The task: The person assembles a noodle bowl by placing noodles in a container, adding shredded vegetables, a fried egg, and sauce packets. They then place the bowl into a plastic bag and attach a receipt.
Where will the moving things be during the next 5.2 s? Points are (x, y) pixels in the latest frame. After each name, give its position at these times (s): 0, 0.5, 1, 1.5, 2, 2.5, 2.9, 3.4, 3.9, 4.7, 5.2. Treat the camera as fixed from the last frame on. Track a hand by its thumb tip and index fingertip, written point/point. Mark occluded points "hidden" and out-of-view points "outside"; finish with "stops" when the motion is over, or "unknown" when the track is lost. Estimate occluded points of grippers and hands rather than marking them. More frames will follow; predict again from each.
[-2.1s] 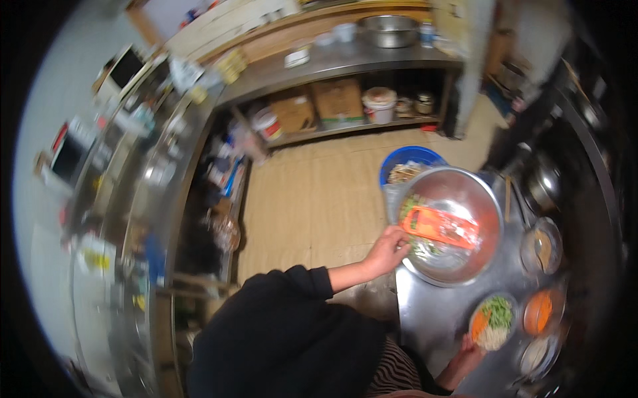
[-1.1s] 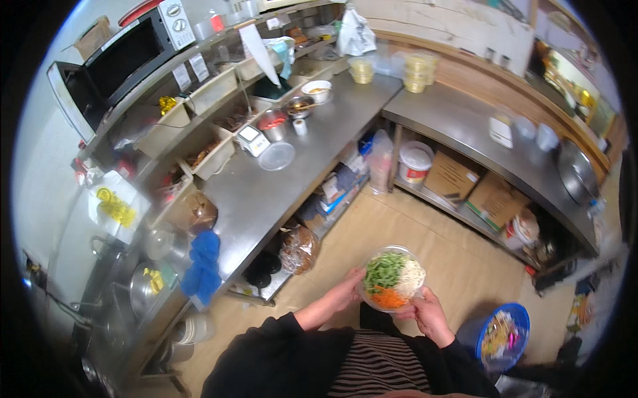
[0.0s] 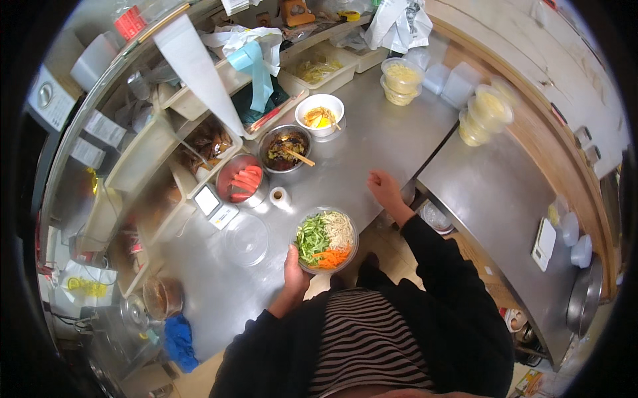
clear plastic bowl of noodles and vegetables: (325, 241) (326, 212) (326, 208) (327, 207) (327, 207) (327, 204) (327, 204) (326, 207) (325, 214) (300, 215) (297, 215)
clear round plastic lid: (245, 240) (245, 240) (245, 240) (245, 240) (245, 240) (245, 240) (245, 240) (245, 240) (245, 240) (325, 174) (359, 160)
pair of wooden chopsticks: (331, 119) (329, 118) (334, 107) (336, 105) (331, 105) (351, 98) (356, 181) (366, 153) (341, 108) (382, 87) (382, 87)
fried egg: (318, 117) (318, 117) (318, 117) (315, 117) (313, 120) (312, 119) (318, 199) (327, 211) (324, 217) (302, 214) (304, 209)
left hand: (291, 245)/(308, 237) (297, 224)/(308, 217) (299, 220)/(306, 217) (300, 220)/(306, 216) (301, 219)/(306, 216) (301, 217)/(306, 214) (298, 217)/(307, 214) (296, 220)/(304, 215) (297, 238)/(305, 230) (279, 238)/(284, 229) (277, 234)/(286, 234)
right hand: (370, 182)/(370, 174) (335, 126)/(328, 125) (335, 106)/(332, 104) (328, 108)/(327, 107) (327, 102)/(325, 101) (348, 90)/(344, 91) (351, 176)/(347, 174) (358, 153)/(354, 148) (347, 108)/(337, 96) (348, 184)/(346, 182) (371, 150)/(367, 149)

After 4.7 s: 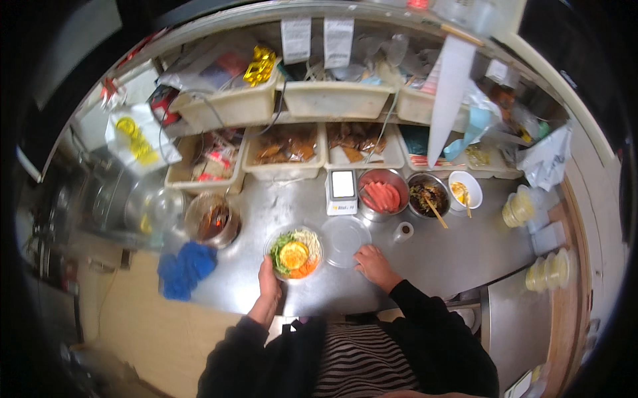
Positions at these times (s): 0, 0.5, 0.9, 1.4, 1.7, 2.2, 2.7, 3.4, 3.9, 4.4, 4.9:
clear round plastic lid: (346, 242) (373, 260) (294, 252) stops
white plastic bag with yellow logo: (138, 141) (138, 141) (138, 141) (138, 141) (138, 141) (138, 141) (138, 141) (138, 141) (133, 135) (128, 136) (129, 131)
left hand: (265, 255)/(277, 252) (264, 252)/(274, 256) (258, 252)/(267, 258) (267, 251)/(270, 258) (267, 252)/(268, 252) (270, 251)/(265, 244) (305, 282)/(284, 239) (275, 251)/(267, 245) (157, 151)/(152, 158) (156, 118)/(148, 126) (141, 129)/(123, 131)
right hand: (358, 265)/(358, 262) (398, 257)/(396, 252) (317, 235)/(319, 231) (313, 231)/(314, 229) (318, 236)/(315, 229) (314, 240)/(309, 226) (288, 255)/(294, 225) (314, 230)/(315, 231) (336, 225)/(339, 223) (323, 231)/(324, 228) (318, 227)/(318, 225)

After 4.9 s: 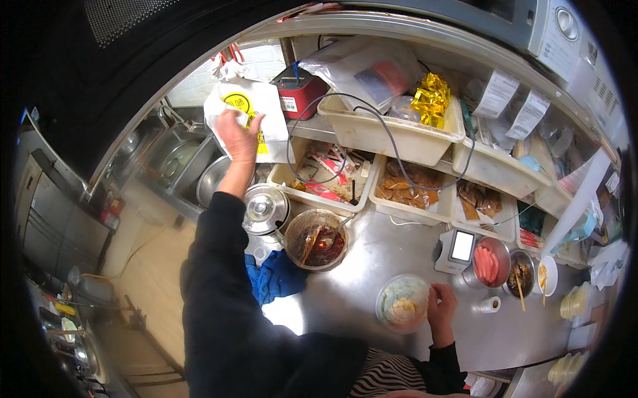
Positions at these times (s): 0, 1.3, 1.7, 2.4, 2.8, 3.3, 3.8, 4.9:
clear plastic bowl of noodles and vegetables: (404, 303) (404, 303) (404, 303) (404, 303) (404, 303) (404, 303) (404, 303) (484, 303)
clear round plastic lid: (404, 301) (404, 301) (404, 301) (404, 301) (404, 301) (404, 301) (404, 301) (483, 300)
fried egg: (402, 310) (402, 310) (402, 310) (402, 310) (402, 310) (402, 310) (402, 310) (472, 304)
white plastic bag with yellow logo: (247, 119) (353, 280) (383, 296) (401, 281) (398, 265) (424, 256) (394, 250) hidden
left hand: (258, 117)/(234, 113) (323, 240)/(330, 237) (347, 244)/(335, 240) (327, 282)/(314, 268) (362, 253)/(358, 252) (348, 281)/(349, 270) (351, 245)/(354, 240) (403, 271)/(416, 270)
right hand: (433, 291)/(433, 289) (388, 273)/(393, 260) (396, 268)/(410, 274) (461, 257)/(458, 258) (427, 279)/(434, 266) (491, 267)/(496, 266) (432, 267)/(450, 247) (474, 299)/(462, 298)

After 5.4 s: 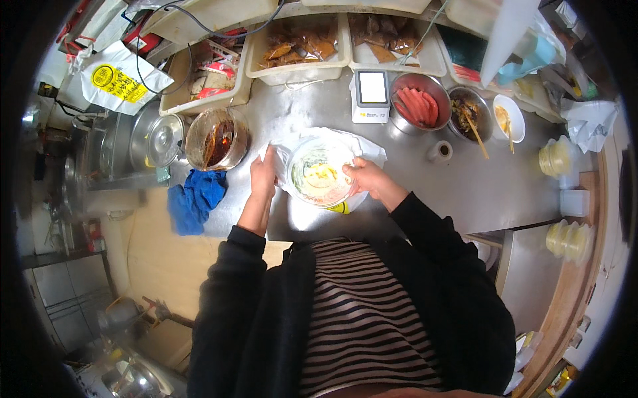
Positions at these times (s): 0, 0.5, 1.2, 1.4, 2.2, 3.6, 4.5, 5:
clear plastic bowl of noodles and vegetables: (321, 173) (326, 154) stops
clear round plastic lid: (321, 171) (326, 151) stops
white plastic bag with yellow logo: (334, 179) (326, 177) (333, 155) (343, 137) (348, 152) (334, 142) (320, 162) (325, 145)
brown sauce packet: hidden hidden hidden hidden hidden (406, 38) (294, 120) (303, 143)
disposable chopsticks in red and white wrapper: hidden hidden hidden hidden hidden (445, 45) (323, 121) (315, 136)
left hand: (276, 152)/(276, 154) (282, 180)/(272, 160) (264, 151)/(245, 109) (282, 164)/(271, 123) (285, 149)/(267, 104) (268, 152)/(239, 126) (261, 172)/(236, 116) (258, 183)/(243, 124)
right hand: (341, 164)/(342, 167) (365, 146)/(371, 149) (381, 89)/(380, 84) (323, 164)/(319, 152) (365, 165)/(358, 164) (403, 33)/(406, 35) (318, 135)/(315, 132) (296, 150)/(296, 138)

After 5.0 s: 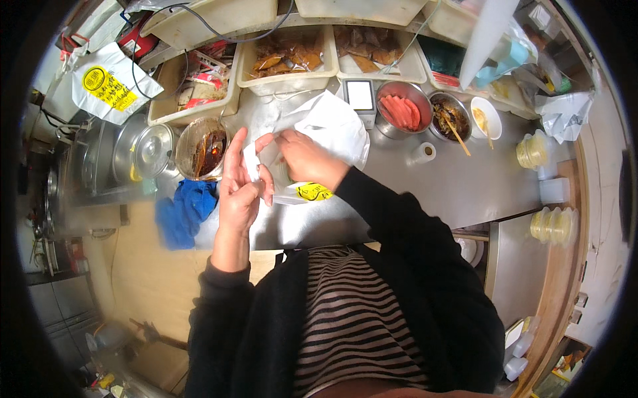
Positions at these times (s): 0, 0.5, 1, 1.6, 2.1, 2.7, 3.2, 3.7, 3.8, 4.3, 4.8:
white plastic bag with yellow logo: (321, 149) (325, 160) (323, 175) (327, 169) (325, 166) (319, 163) (324, 165) (322, 165) (318, 162) (325, 160) (342, 163)
brown sauce packet: (312, 141) (321, 163) (321, 163) (321, 163) (321, 163) (321, 163) (321, 163) hidden hidden hidden hidden
disposable chopsticks in red and white wrapper: (326, 133) (319, 148) (319, 148) (319, 148) (321, 149) hidden hidden hidden hidden hidden hidden
left hand: (261, 185)/(245, 127) (255, 179)/(244, 132) (271, 174)/(263, 124) (317, 167)/(316, 162) (297, 154)/(296, 152) (252, 153)/(259, 131) (283, 161)/(297, 146) (281, 142)/(274, 136) (276, 139)/(271, 133) (275, 140)/(273, 135) (297, 157)/(302, 149)
right hand: (290, 156)/(290, 145) (382, 129)/(386, 111) (317, 115)/(308, 96) (347, 138)/(334, 130) (340, 134)/(327, 126) (316, 137)/(304, 86) (304, 149)/(300, 88) (307, 138)/(302, 116) (318, 147)/(316, 135) (338, 168)/(340, 172) (302, 149)/(284, 126)

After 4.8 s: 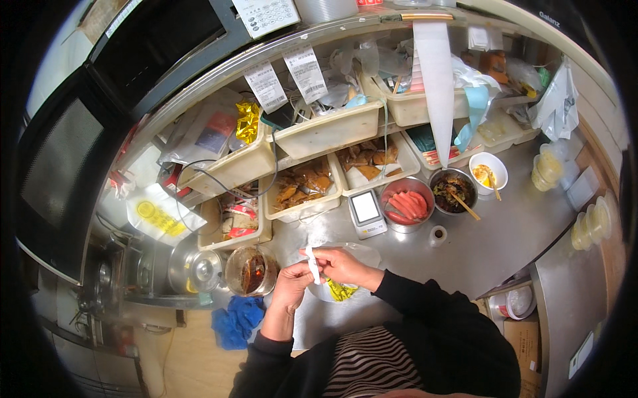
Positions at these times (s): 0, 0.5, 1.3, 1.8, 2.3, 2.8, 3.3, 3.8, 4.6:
white plastic bag with yellow logo: (342, 276) (341, 271) (342, 271) (342, 271) (338, 268) (351, 277) (360, 282) stops
printed paper receipt: (306, 76) (306, 76) (306, 76) (306, 76) (306, 76) (339, 124) (358, 223) (400, 169) (440, 106)
left hand: (316, 274)/(319, 267) (304, 254)/(295, 248) (340, 287)/(328, 262) (329, 277)/(322, 267) (311, 277)/(304, 265) (320, 279)/(322, 278) (309, 283)/(317, 284) (293, 261)/(300, 264) (415, 12)/outside
right hand: (320, 267)/(302, 252) (338, 285)/(354, 283) (348, 283)/(342, 251) (343, 274)/(345, 269) (329, 138)/(333, 111) (340, 138)/(337, 131) (363, 224)/(359, 218) (399, 162)/(402, 151) (438, 98)/(442, 99)

